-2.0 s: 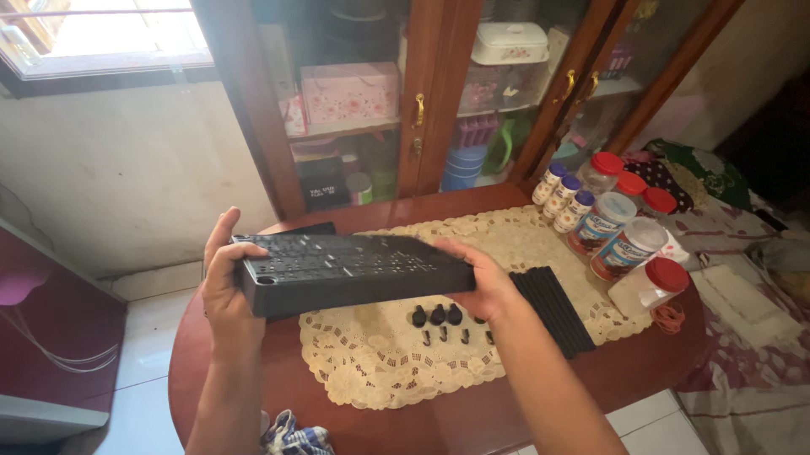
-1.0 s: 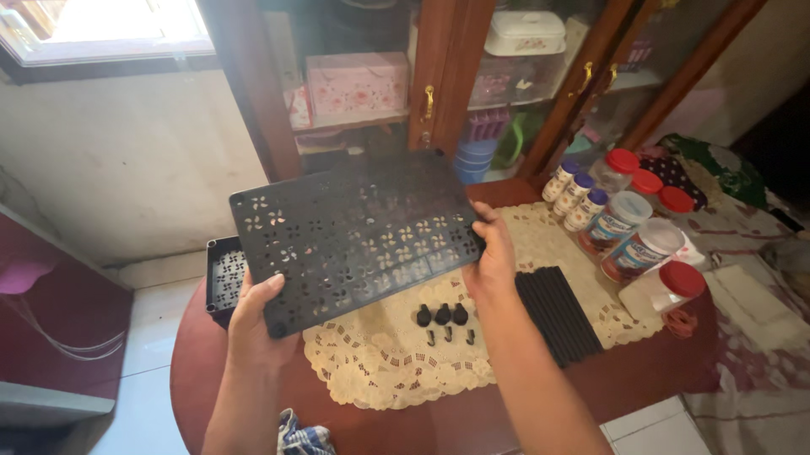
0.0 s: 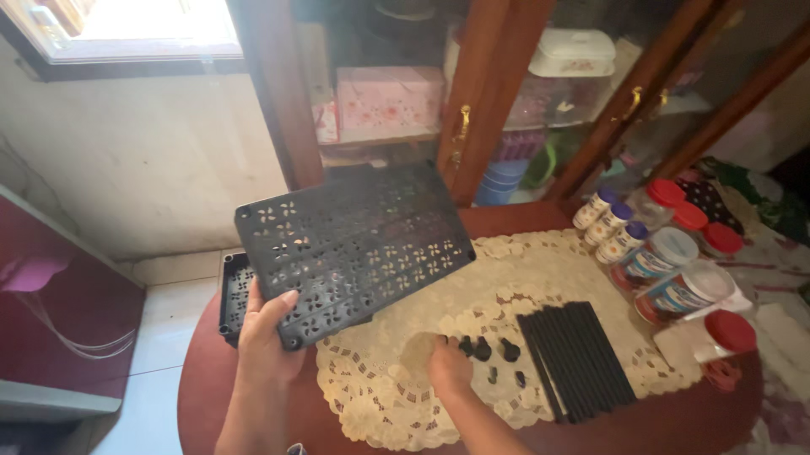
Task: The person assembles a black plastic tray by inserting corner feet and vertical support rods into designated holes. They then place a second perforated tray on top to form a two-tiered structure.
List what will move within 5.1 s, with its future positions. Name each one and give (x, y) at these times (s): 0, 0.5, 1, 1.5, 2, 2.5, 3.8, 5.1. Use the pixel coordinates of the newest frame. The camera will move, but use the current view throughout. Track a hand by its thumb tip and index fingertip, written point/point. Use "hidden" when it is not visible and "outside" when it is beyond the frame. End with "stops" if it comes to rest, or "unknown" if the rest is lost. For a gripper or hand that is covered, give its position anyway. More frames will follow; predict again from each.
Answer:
black perforated plastic tray: (357, 250) (361, 250) (357, 235) (364, 225) (360, 222) (354, 223) (311, 219) (300, 226)
black caster wheel: (454, 331) (468, 309) (485, 283) (390, 299) (352, 346) (333, 349) hidden hidden
left hand: (290, 297)/(283, 261) (292, 289)/(288, 254) (298, 275)/(293, 238) (314, 263)/(301, 229) (314, 260)/(300, 226) (319, 264)/(305, 231) (311, 270)/(300, 264) (318, 246)/(311, 233)
right hand: (438, 354)/(440, 343) (437, 353)/(440, 336) (482, 292)/(483, 274) (405, 304)/(389, 278) (355, 350)/(347, 312) (350, 348)/(331, 327) (324, 310)/(332, 304) (332, 278)/(337, 285)

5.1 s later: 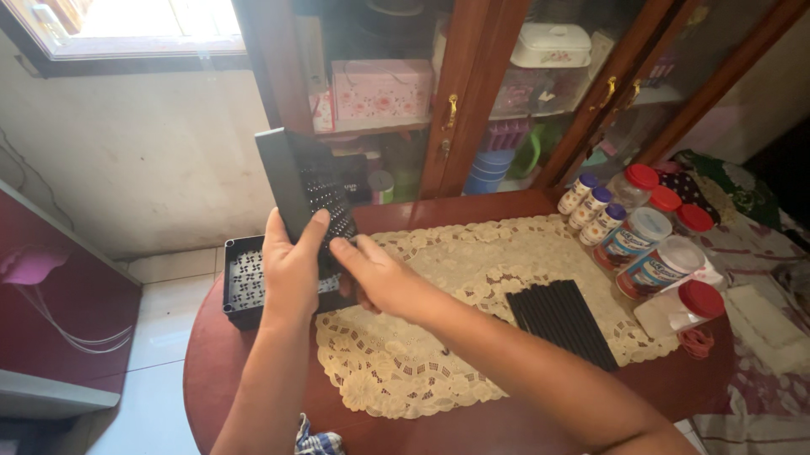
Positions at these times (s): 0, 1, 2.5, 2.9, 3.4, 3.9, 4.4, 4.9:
black perforated plastic tray: (304, 196) (304, 184) (306, 202) (329, 219) (316, 214) (304, 196) (334, 205) (329, 209)
black caster wheel: hidden (349, 257) (348, 264) (351, 289) (348, 289) (345, 290) stops
left hand: (321, 214)/(314, 203) (327, 207)/(323, 202) (319, 224)/(319, 213) (334, 241)/(334, 229) (305, 213)/(315, 214) (306, 213)/(318, 206) (332, 219)/(333, 215) (306, 216)/(322, 208)
right hand: (335, 243)/(338, 254) (342, 274)/(347, 250) (345, 275)/(349, 269) (347, 268)/(354, 300) (341, 290)/(335, 251) (345, 254)/(344, 249) (349, 262)/(342, 298) (347, 253)/(338, 299)

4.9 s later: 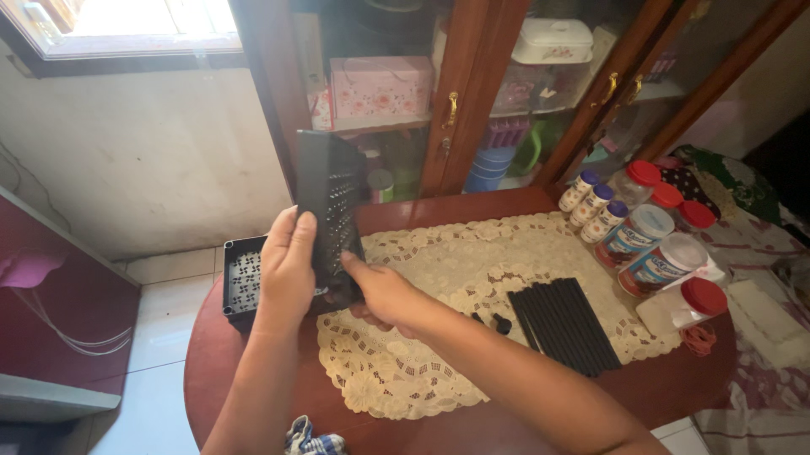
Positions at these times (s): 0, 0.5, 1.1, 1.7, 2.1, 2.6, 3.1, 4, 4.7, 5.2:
black perforated plastic tray: (329, 209) (347, 209) (390, 236) (381, 256) (370, 251) (377, 246) (379, 246) (386, 247) (372, 255) (352, 265)
black caster wheel: (342, 291) (315, 296) (340, 328) (332, 355) (334, 351) (339, 347) (342, 347) (362, 339) (364, 342) (351, 340)
black caster wheel: hidden (459, 322) (459, 322) (459, 322) (460, 325) (459, 317) (459, 316) (437, 225) (370, 224) (371, 225)
left hand: (306, 216)/(322, 207) (257, 217)/(287, 207) (283, 225)/(319, 215) (266, 214)/(304, 212) (256, 219)/(297, 212) (263, 220)/(301, 213) (268, 218)/(307, 213) (298, 211)/(329, 207) (317, 211)/(343, 216) (326, 215)/(340, 238)
right hand: (349, 253)/(340, 300) (460, 202)/(462, 202) (495, 215)/(471, 216) (489, 240)/(473, 245) (456, 330)/(462, 322) (454, 332)/(453, 317) (454, 325)/(459, 312) (428, 239)/(425, 210) (360, 246)/(367, 210) (363, 241)/(372, 204)

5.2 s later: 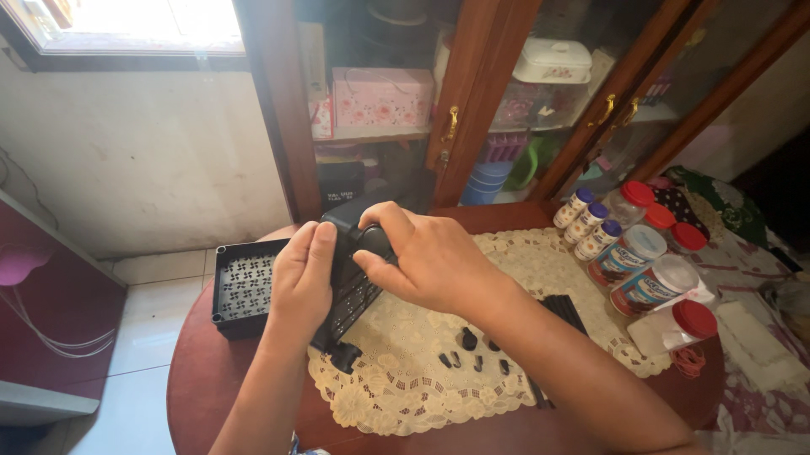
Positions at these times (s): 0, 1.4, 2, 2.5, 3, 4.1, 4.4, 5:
black perforated plastic tray: (348, 281) (345, 259) (342, 241) (331, 226) (328, 261) (324, 229) (330, 267) (339, 266)
black caster wheel: (344, 358) (333, 350) (342, 336) (327, 334) (324, 341) (317, 336) (327, 348) (335, 349)
black caster wheel: (372, 244) (358, 235) (362, 232) (362, 239) (341, 232) (346, 230) (348, 218) (357, 229)
left hand: (324, 228)/(337, 252) (312, 216)/(319, 242) (323, 219)/(328, 236) (325, 229)/(325, 223) (300, 216)/(306, 242) (314, 230)/(319, 232) (301, 212)/(315, 234) (313, 214)/(320, 240)
right hand: (361, 257)/(371, 220) (347, 259)/(368, 203) (355, 229)/(364, 212) (364, 210)/(357, 236) (323, 258)/(338, 206) (352, 199)/(343, 252) (343, 238)/(364, 199) (348, 240)/(364, 236)

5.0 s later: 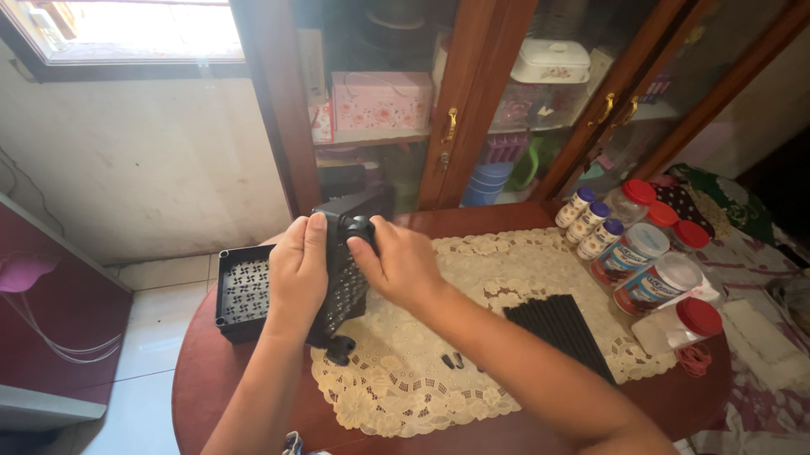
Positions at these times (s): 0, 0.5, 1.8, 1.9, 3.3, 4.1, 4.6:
black perforated plastic tray: (342, 268) (327, 242) (349, 247) (353, 249) (385, 247) (367, 273) (353, 278)
black caster wheel: (339, 350) (322, 341) (341, 345) (346, 348) (362, 385) (370, 405) (368, 401)
black caster wheel: (358, 230) (346, 240) (310, 224) (317, 227) (465, 329) (448, 334) (433, 325)
left hand: (316, 216)/(323, 242) (315, 227)/(314, 243) (267, 217)/(298, 212) (274, 220)/(304, 214) (296, 191)/(337, 193) (289, 197)/(321, 197) (267, 212)/(303, 207)
right hand: (350, 241)/(367, 237) (360, 225)/(351, 271) (421, 269)/(386, 289) (418, 265)/(379, 283) (458, 198)/(432, 203) (436, 227)/(411, 231) (478, 331)/(485, 338)

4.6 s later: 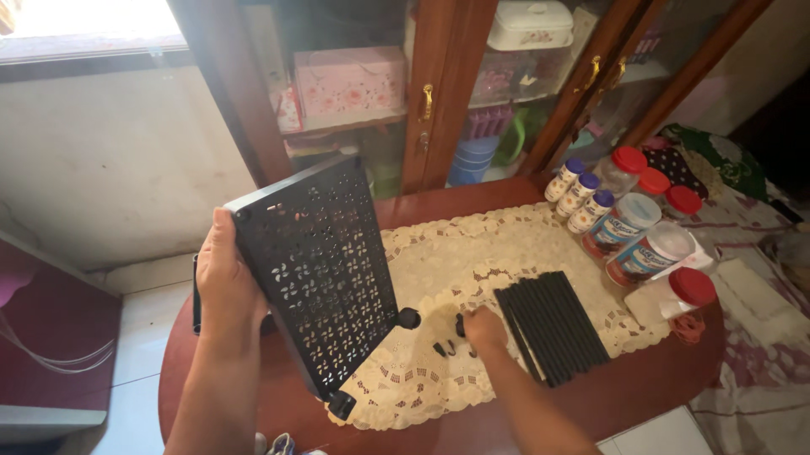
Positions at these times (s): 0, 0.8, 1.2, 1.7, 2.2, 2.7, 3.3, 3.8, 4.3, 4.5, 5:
black perforated plastic tray: (319, 276) (324, 273) (322, 275) (338, 282) (341, 296) (338, 303) (320, 295) (291, 254) (310, 297) (308, 286) (306, 267)
black caster wheel: (340, 404) (349, 401) (351, 401) (362, 407) (364, 411) (360, 418) (351, 398) (304, 372) (321, 419) (310, 409) (301, 397)
black caster wheel: (408, 318) (408, 314) (401, 313) (413, 318) (414, 325) (408, 327) hidden hidden (357, 329) (335, 319) hidden
black caster wheel: (461, 325) (453, 319) (463, 274) (355, 224) (319, 233) (309, 234) (316, 232) (323, 231) (305, 218) (321, 222) (341, 207)
left hand: (214, 212)/(257, 203) (232, 216)/(264, 208) (234, 215)/(266, 207) (254, 215)/(280, 208) (262, 216)/(286, 209) (264, 216)/(289, 210) (266, 215)/(285, 239) (288, 222)/(290, 213) (264, 206)/(283, 226) (284, 206)/(293, 232) (301, 217)/(303, 223)
right hand: (468, 312)/(476, 317) (449, 322)/(461, 319) (453, 272)/(463, 266) (341, 237)/(338, 203) (312, 246)/(304, 210) (311, 247)/(300, 212) (306, 236)/(305, 202) (328, 216)/(315, 215) (307, 252)/(313, 186) (315, 246)/(330, 195) (330, 215)/(336, 226)

